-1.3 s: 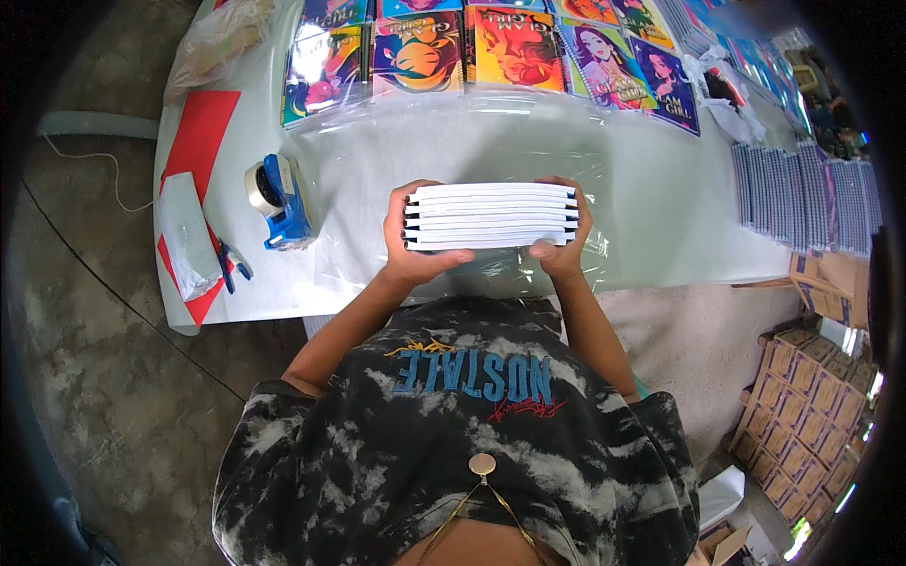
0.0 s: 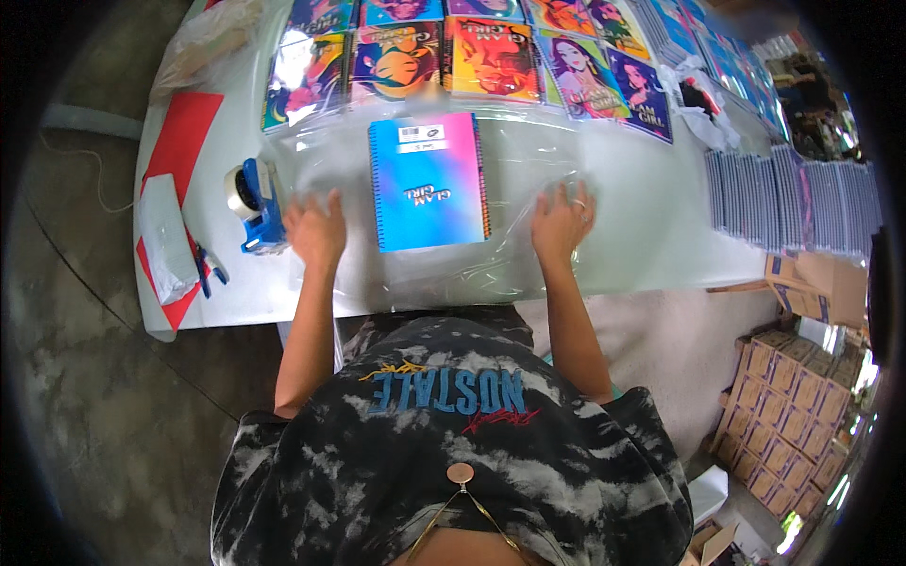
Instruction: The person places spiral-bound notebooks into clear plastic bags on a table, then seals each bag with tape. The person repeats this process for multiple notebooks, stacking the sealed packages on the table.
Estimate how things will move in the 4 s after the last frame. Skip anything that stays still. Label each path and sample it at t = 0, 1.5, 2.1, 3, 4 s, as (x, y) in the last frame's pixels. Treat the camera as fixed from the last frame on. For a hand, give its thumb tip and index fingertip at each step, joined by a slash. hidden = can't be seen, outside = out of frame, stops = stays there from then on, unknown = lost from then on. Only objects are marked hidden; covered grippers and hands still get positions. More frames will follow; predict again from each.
stack of spiral notebooks: (429, 183) (429, 183) (429, 183) (443, 198) (449, 205)
left hand: (342, 190)/(326, 194) (326, 202)/(307, 200) (357, 210)/(355, 217) (378, 146)/(358, 108) (476, 100)/(460, 91)
right hand: (531, 195)/(544, 191) (557, 202)/(548, 186) (545, 191)/(540, 187) (431, 215)/(440, 214) (435, 215)/(443, 214)

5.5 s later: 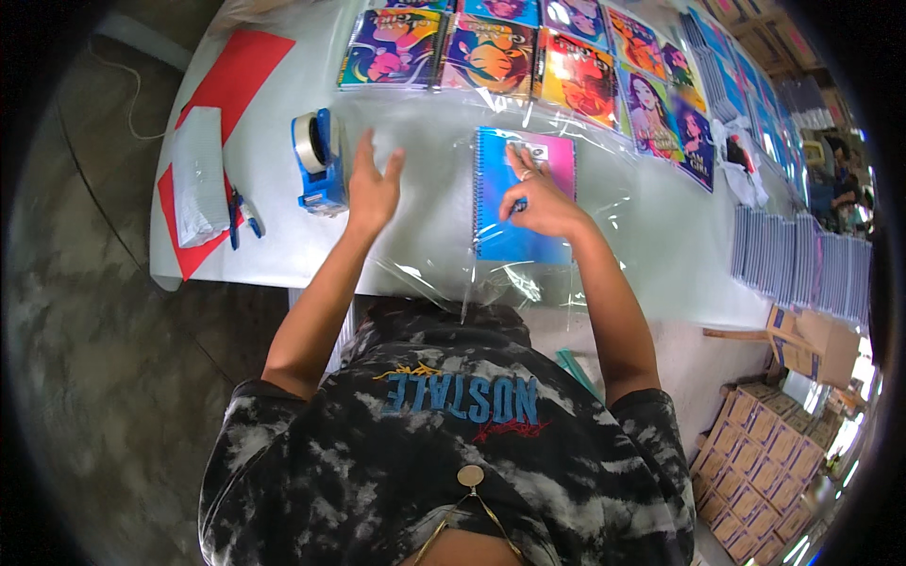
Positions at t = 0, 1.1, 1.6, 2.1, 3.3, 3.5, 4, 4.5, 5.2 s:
stack of spiral notebooks: (524, 197) (517, 204) (514, 198) (525, 156) (533, 154) (534, 158) (524, 155) (522, 159) (515, 153)
clear plastic wrapping sheet: (493, 212) (518, 209) (517, 209) (532, 156) (544, 153) (549, 155) (539, 143) (536, 157) (522, 156)
left hand: (392, 152)/(365, 133) (515, 177)/(482, 174) (499, 185)/(467, 158) (487, 146)/(456, 106) (581, 218)/(539, 110) (521, 143)/(503, 71) (528, 38)/(526, 30) (556, 158)/(564, 141) (286, 191)/(275, 185)
right hand: (514, 220)/(501, 203) (510, 219)/(513, 129) (552, 185)/(578, 157) (563, 149)/(587, 130) (532, 172)/(555, 133) (531, 182)/(536, 141) (531, 181)/(532, 147) (534, 183)/(530, 164) (531, 179)/(536, 180)

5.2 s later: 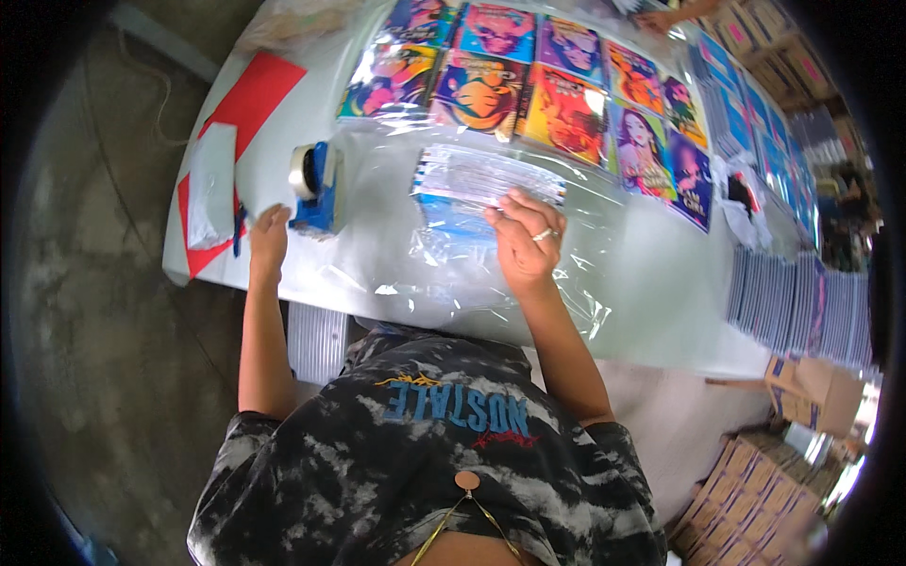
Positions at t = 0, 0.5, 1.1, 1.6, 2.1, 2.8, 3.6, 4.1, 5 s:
clear plastic wrapping sheet: (484, 192) (485, 198) (488, 197) (489, 195) (487, 191) (482, 196) (496, 179) (503, 188) (490, 196)
left hand: (288, 207)/(280, 200) (295, 250)/(305, 255) (491, 209)/(480, 242) (510, 284)/(512, 293) (464, 184)/(446, 151) (440, 198)/(429, 157) (484, 128)/(496, 83) (491, 204)/(513, 192) (296, 232)/(310, 227)
right hand: (494, 214)/(494, 215) (502, 213)/(504, 222) (503, 217)/(500, 191) (447, 194)/(466, 125) (508, 202)/(536, 171) (466, 220)/(478, 174) (489, 219)/(492, 181) (509, 209)/(530, 184) (506, 216)/(508, 234)

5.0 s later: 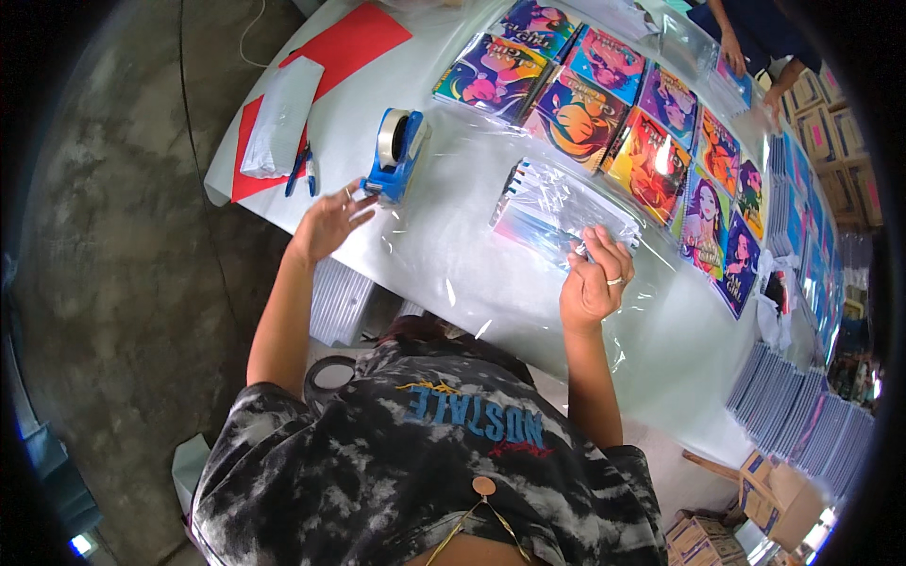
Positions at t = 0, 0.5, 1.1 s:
stack of spiral notebooks: (563, 219) (563, 217) (516, 271)
clear plastic wrapping sheet: (563, 222) (563, 221) (516, 271)
left hand: (353, 196)/(367, 194) (559, 252)/(548, 280) (476, 209)/(506, 248)
right hand: (573, 246)/(570, 264) (570, 251)/(570, 259) (543, 298)/(535, 257)

